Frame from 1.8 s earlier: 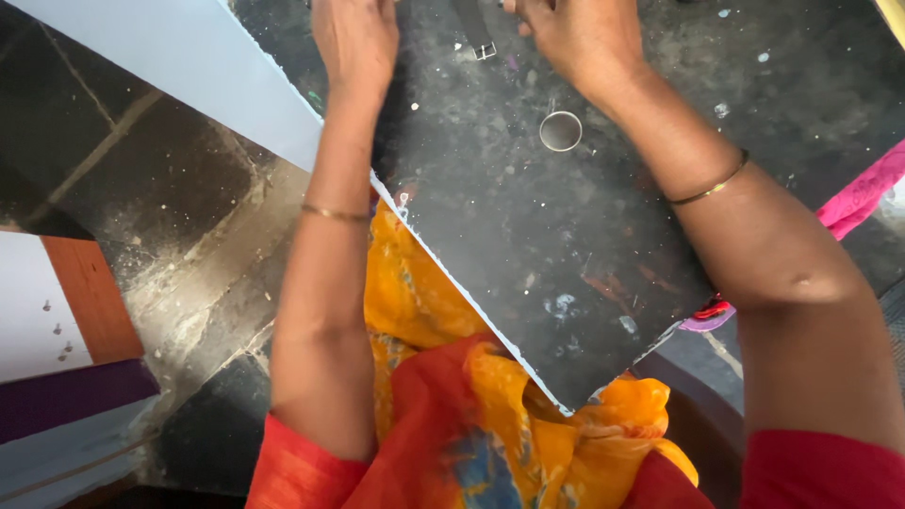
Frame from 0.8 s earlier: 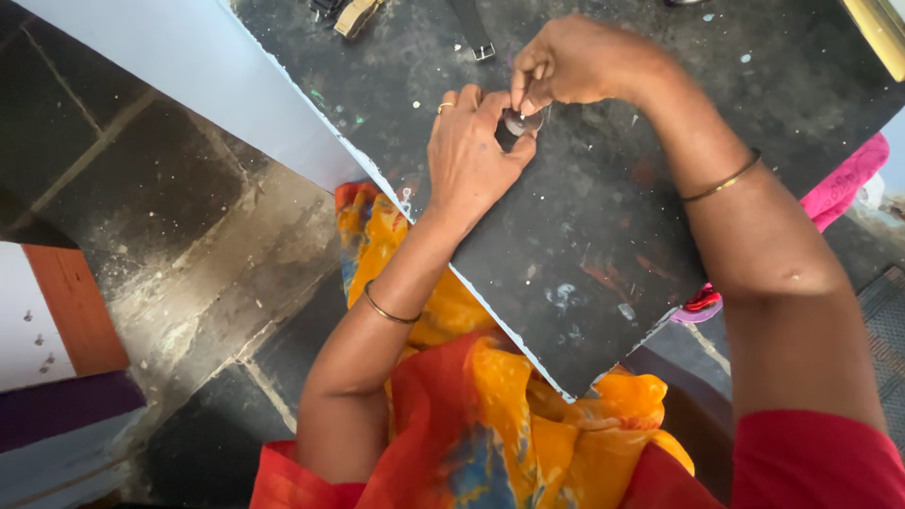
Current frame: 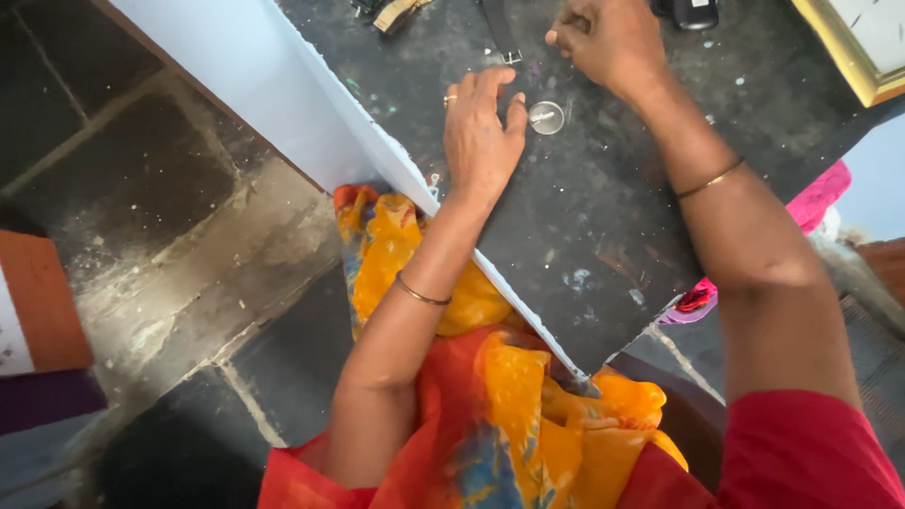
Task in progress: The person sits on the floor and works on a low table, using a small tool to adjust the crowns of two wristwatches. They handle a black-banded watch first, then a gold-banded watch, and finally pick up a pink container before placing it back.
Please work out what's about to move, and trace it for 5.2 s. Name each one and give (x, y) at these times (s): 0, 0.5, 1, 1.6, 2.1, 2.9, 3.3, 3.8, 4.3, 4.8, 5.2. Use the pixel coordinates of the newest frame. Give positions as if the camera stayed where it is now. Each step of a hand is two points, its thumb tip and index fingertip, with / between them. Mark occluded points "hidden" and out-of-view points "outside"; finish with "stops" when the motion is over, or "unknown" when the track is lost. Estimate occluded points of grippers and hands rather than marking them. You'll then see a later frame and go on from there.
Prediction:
small white battery cover: hidden hidden hidden outside outside hidden hidden (614, 5) (610, 1) outside outside
left hand: (519, 99)/(509, 73) (506, 90)/(501, 72) (510, 84)/(507, 75) (518, 85)/(509, 72) (518, 76)/(505, 59) (505, 90)/(500, 69) (507, 88)/(501, 68) (522, 22)/outside outside outside outside
right hand: (552, 33)/(563, 37) (544, 41)/(552, 30) (545, 40)/(550, 27) (545, 49)/(551, 38) (548, 54)/(554, 39) outside outside (612, 9)/outside (609, 26)/(596, 15) outside outside

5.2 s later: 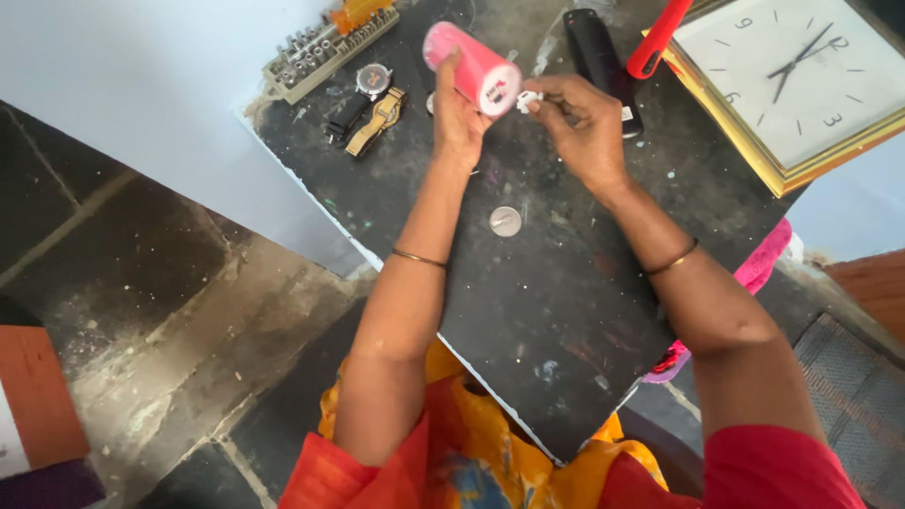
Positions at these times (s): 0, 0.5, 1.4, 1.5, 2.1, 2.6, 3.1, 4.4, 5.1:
pink LED candle: (471, 66) (482, 71) (487, 63) (488, 63) (496, 64) (498, 65) (501, 63) (494, 59) (494, 58)
small white battery cover: (527, 102) (527, 91) (532, 93) (531, 93) (527, 89) (520, 92) (516, 94) (511, 92) (510, 98)
right hand: (534, 103)/(528, 85) (539, 98)/(547, 80) (543, 104)/(558, 73) (542, 104)/(557, 75) (539, 106)/(544, 94) (533, 109)/(536, 97) (532, 107)/(533, 101) (531, 111)/(523, 87) (522, 112)/(533, 99)

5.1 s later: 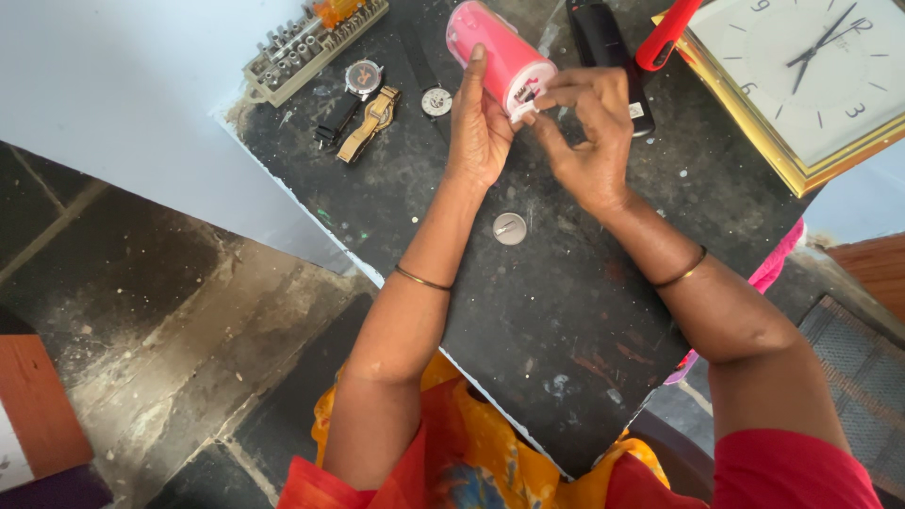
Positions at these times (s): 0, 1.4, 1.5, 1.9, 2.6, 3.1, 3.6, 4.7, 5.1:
pink LED candle: (501, 58) (508, 61) (509, 60) (503, 59) (511, 61) (511, 60) (508, 59) (483, 50) (525, 61)
small white battery cover: (522, 110) (534, 104) (535, 102) (557, 73) (548, 93) (536, 101) (532, 96) hidden hidden
left hand: (471, 54)/(505, 50) (482, 59)/(506, 55) (481, 59)/(505, 54) (475, 55)/(505, 50) (482, 56)/(512, 58) (483, 58)/(509, 55) (480, 57)/(509, 54) (484, 53)/(481, 41) (542, 97)/(495, 40)
right hand: (531, 116)/(544, 103) (543, 107)/(554, 100) (545, 107)/(556, 100) (566, 97)/(568, 74) (567, 91)/(567, 78) (552, 100)/(554, 88) (549, 102)/(545, 79) (575, 95)/(575, 51) (578, 88)/(579, 52)

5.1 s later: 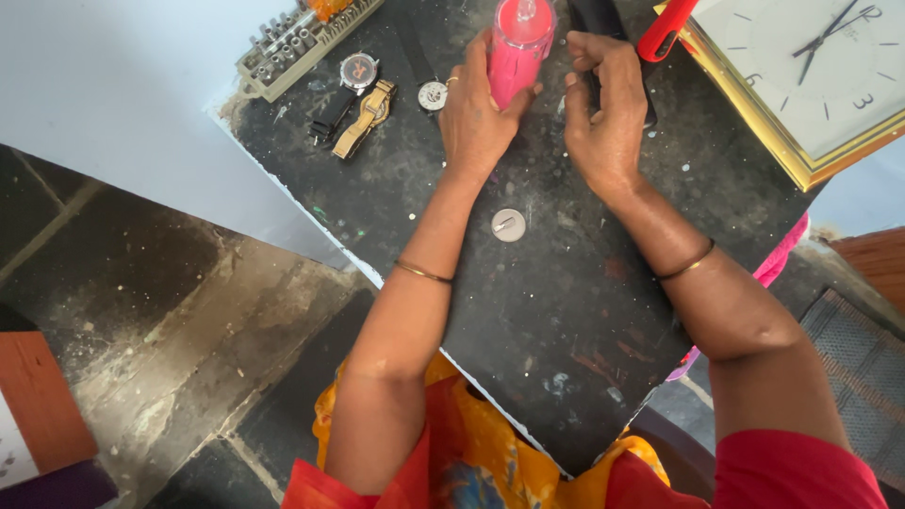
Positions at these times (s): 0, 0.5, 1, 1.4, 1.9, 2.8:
pink LED candle: (519, 51) (514, 54) outside stops
left hand: (539, 88)/(490, 30) (546, 100)/(471, 17) (365, 195)/(317, 175) (313, 372)/(301, 368) (278, 397)/(252, 385) (263, 303)/(262, 306)
right hand: (574, 78)/(575, 41) (569, 79)/(558, 64) (571, 107)/(554, 97) (524, 242)/(522, 201) (607, 307)/(618, 230) (562, 293)/(556, 233)

